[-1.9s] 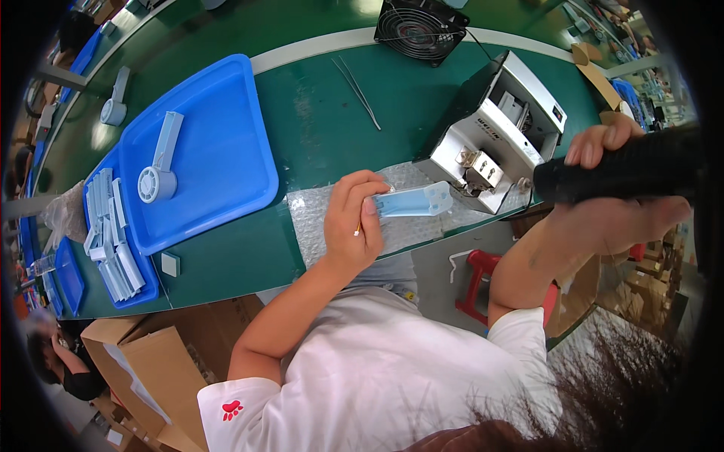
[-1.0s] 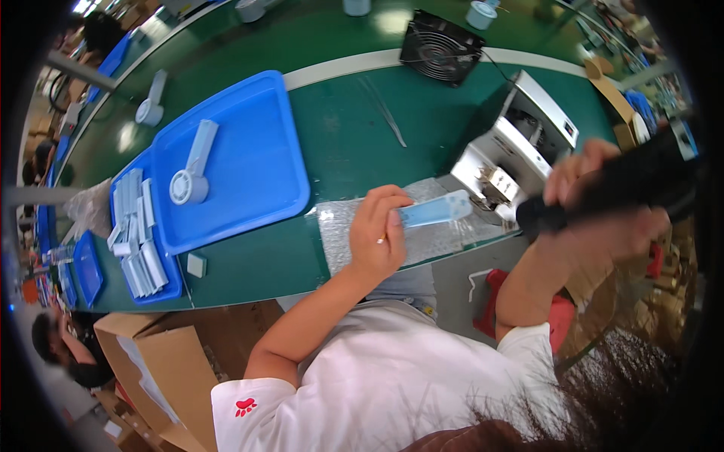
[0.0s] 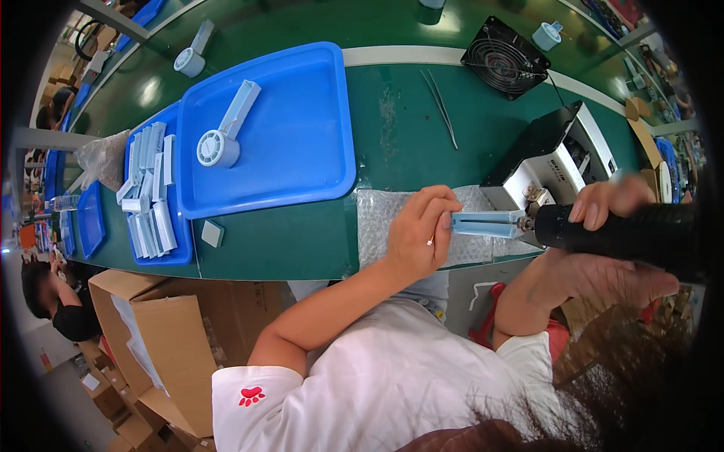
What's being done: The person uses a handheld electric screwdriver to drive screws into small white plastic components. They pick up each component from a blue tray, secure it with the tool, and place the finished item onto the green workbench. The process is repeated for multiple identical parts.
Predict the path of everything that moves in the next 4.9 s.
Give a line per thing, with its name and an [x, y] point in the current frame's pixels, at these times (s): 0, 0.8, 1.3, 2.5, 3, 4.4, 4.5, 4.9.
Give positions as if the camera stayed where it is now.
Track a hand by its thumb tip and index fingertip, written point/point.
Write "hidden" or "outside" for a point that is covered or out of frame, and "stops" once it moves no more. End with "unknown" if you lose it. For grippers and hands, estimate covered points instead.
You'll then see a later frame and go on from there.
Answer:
black electric screwdriver: [617, 234] hidden hidden [679, 195] [630, 246] [646, 231] [654, 247] [680, 219]
pale blue handheld fan housing: [475, 224] [358, 15] outside stops
pale blue handheld fan housing: [193, 51] [193, 51] [193, 51] [454, 204] [463, 219] [449, 194] [456, 195] [441, 199]
left hand: [442, 211]/[455, 207] [333, 9]/[331, 20] [227, 28]/[199, 18] [434, 205]/[445, 197] [435, 209]/[450, 206] [422, 198]/[437, 191] [422, 193]/[435, 185] [424, 199]/[437, 194]

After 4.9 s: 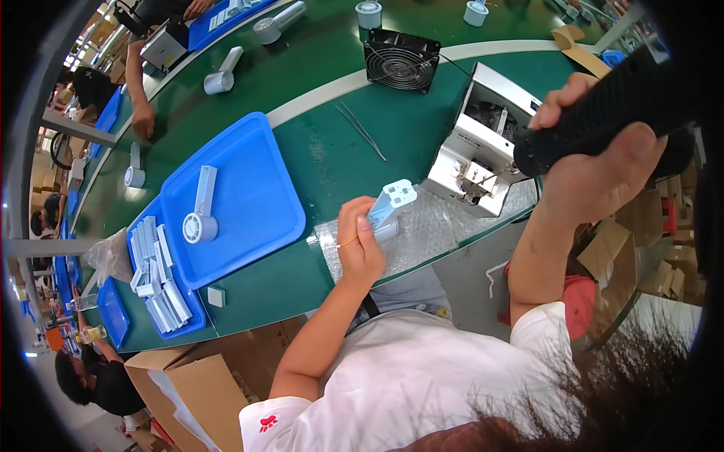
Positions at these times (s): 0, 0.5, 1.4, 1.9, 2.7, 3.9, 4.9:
black electric screwdriver: [597, 113] [550, 212] [515, 186] [597, 168] [542, 196] [541, 155] [589, 172]
pale blue handheld fan housing: [382, 210] [396, 213] [412, 219] [391, 209] [411, 214] [409, 202] [198, 83]
pale blue handheld fan housing: [135, 167] [135, 167] [135, 167] [135, 167] [135, 167] [135, 167] [144, 135]
left hand: [363, 216]/[376, 207] [368, 217]/[381, 209] [371, 221]/[386, 213] [366, 218]/[379, 208] [375, 220]/[387, 211] [370, 213]/[381, 207] [148, 140]/[143, 141]
right hand: [652, 147]/[596, 77] [664, 254]/[581, 116] [623, 254]/[548, 101] [690, 219]/[628, 97] [657, 291]/[576, 123] [637, 227]/[551, 104] [659, 161]/[616, 64]

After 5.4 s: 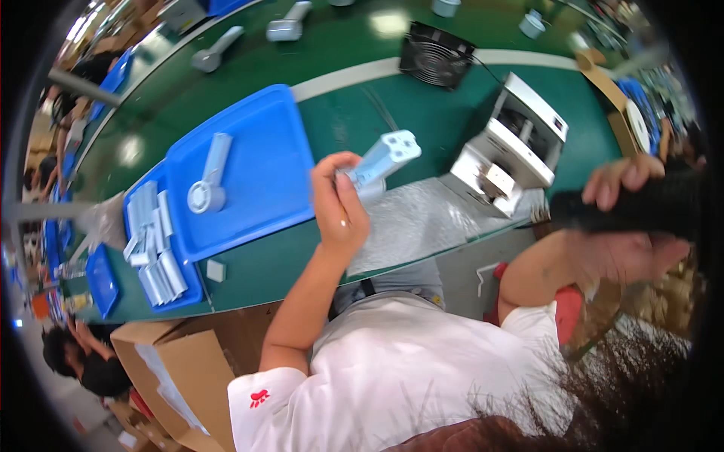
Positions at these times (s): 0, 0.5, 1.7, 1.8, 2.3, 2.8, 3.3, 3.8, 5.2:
black electric screwdriver: [622, 207] [595, 172] [558, 180] [594, 205] [605, 157] [562, 191] [548, 191] [565, 185] [552, 181]
pale blue handheld fan housing: [377, 165] [432, 211] [430, 205] [420, 198] [425, 206] [432, 208] [432, 212] [433, 208] [440, 211]
left hand: [345, 174]/[356, 164] [404, 210]/[415, 203] [402, 206]/[413, 202] [393, 202]/[405, 197] [397, 207]/[410, 199] [400, 208]/[415, 203] stops
right hand: [686, 274]/[649, 157] [650, 198]/[601, 133] [631, 238]/[563, 138] [664, 256]/[644, 129] [654, 188]/[616, 124] [652, 263]/[595, 144] [634, 255]/[570, 154] [636, 239]/[588, 134] [645, 255]/[559, 135]

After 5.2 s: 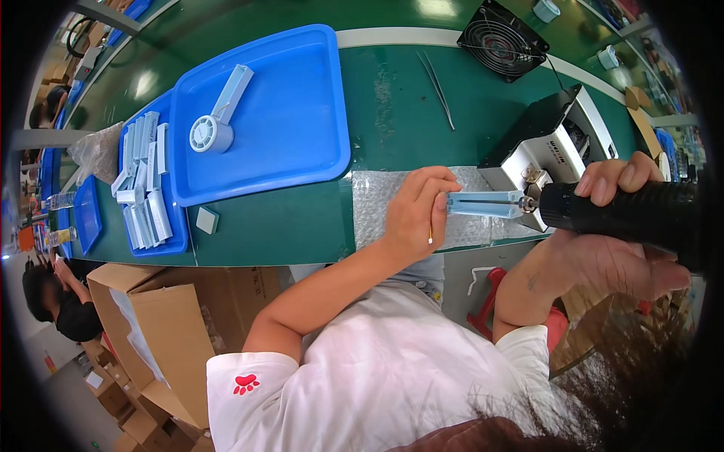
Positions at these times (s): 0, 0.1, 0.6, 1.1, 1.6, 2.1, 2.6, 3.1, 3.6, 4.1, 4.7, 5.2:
black electric screwdriver: [620, 211] [616, 211] [620, 230] [668, 250] [643, 230] [672, 241] [674, 189] [618, 216] [608, 222] [614, 237] [670, 200] [635, 270]
pale blue handheld fan housing: [475, 203] [476, 203] [477, 207] outside [236, 5] stops
pale blue handheld fan housing: [221, 112] [221, 112] [221, 112] [221, 112] [231, 105] [241, 108] [442, 181] [460, 207] [464, 211] [462, 205] [452, 201] [463, 210]
left hand: [441, 192]/[452, 189] [441, 192]/[453, 189] [444, 194]/[457, 191] [280, 5]/[278, 8] [241, 104]/[220, 94] [227, 113]/[222, 118] [418, 179]/[430, 178] [428, 201]/[441, 194] [431, 203]/[444, 194] [430, 203]/[443, 193] [428, 196]/[438, 188] [430, 203]/[445, 193]
right hand: [678, 315]/[634, 167] [675, 310]/[630, 166] [654, 327]/[630, 199] unknown

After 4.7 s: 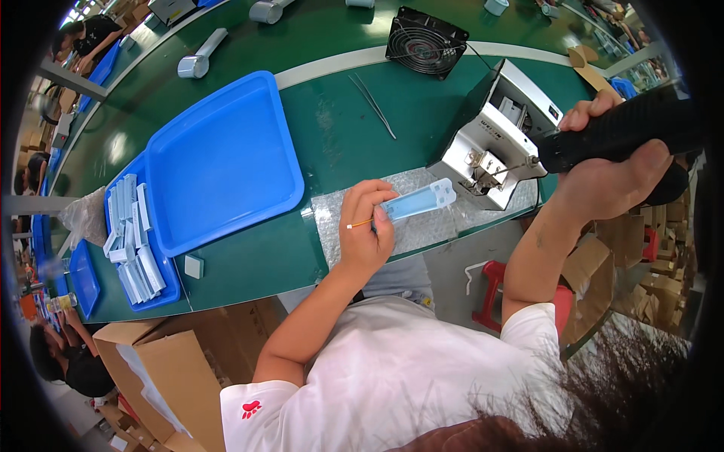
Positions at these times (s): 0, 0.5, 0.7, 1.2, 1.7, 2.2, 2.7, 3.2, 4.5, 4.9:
black electric screwdriver: [613, 130] [597, 212] [573, 171] [566, 186] [569, 211] [600, 191] [601, 139] [565, 190] [604, 105] [596, 214]
pale blue handheld fan housing: [407, 205] [417, 210] [419, 211] [421, 211] [422, 216] [405, 208] [413, 215] [421, 214] [407, 210] [416, 211]
left hand: [380, 204]/[389, 196] [385, 210]/[396, 198] [386, 213]/[397, 201] [386, 216]/[396, 201] [387, 217]/[397, 204] [381, 212]/[388, 198] [385, 216]/[391, 203] stops
right hand: [664, 153]/[630, 95] [677, 273]/[651, 137] [664, 236]/[591, 107] [647, 257]/[581, 146] [639, 295]/[624, 140] [661, 243]/[639, 122] [646, 154]/[612, 101] [647, 299]/[594, 154] [656, 123]/[623, 75] [677, 272]/[636, 144]

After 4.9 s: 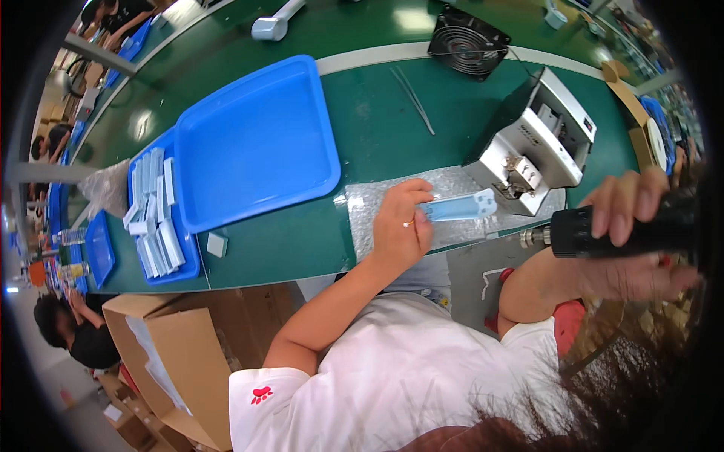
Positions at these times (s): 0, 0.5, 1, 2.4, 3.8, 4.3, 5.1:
black electric screwdriver: [622, 228] [580, 187] [560, 209] hidden [646, 112] stops
pale blue handheld fan housing: [448, 209] [453, 209] [461, 216] [229, 27] stops
pale blue handheld fan housing: hidden hidden hidden hidden [153, 96] [162, 92] [195, 46]
left hand: [420, 210]/[427, 197] [420, 209]/[428, 197] [421, 215]/[431, 200] [216, 237]/[195, 229] [166, 106]/[145, 101] [168, 96]/[159, 95] [172, 61]/[191, 59]
right hand: [692, 292]/[665, 162] [668, 291]/[606, 140] [646, 315]/[611, 196] [647, 127]/[629, 99] [318, 392]/[302, 388] [365, 333]/[350, 330] [504, 415]/[490, 375]

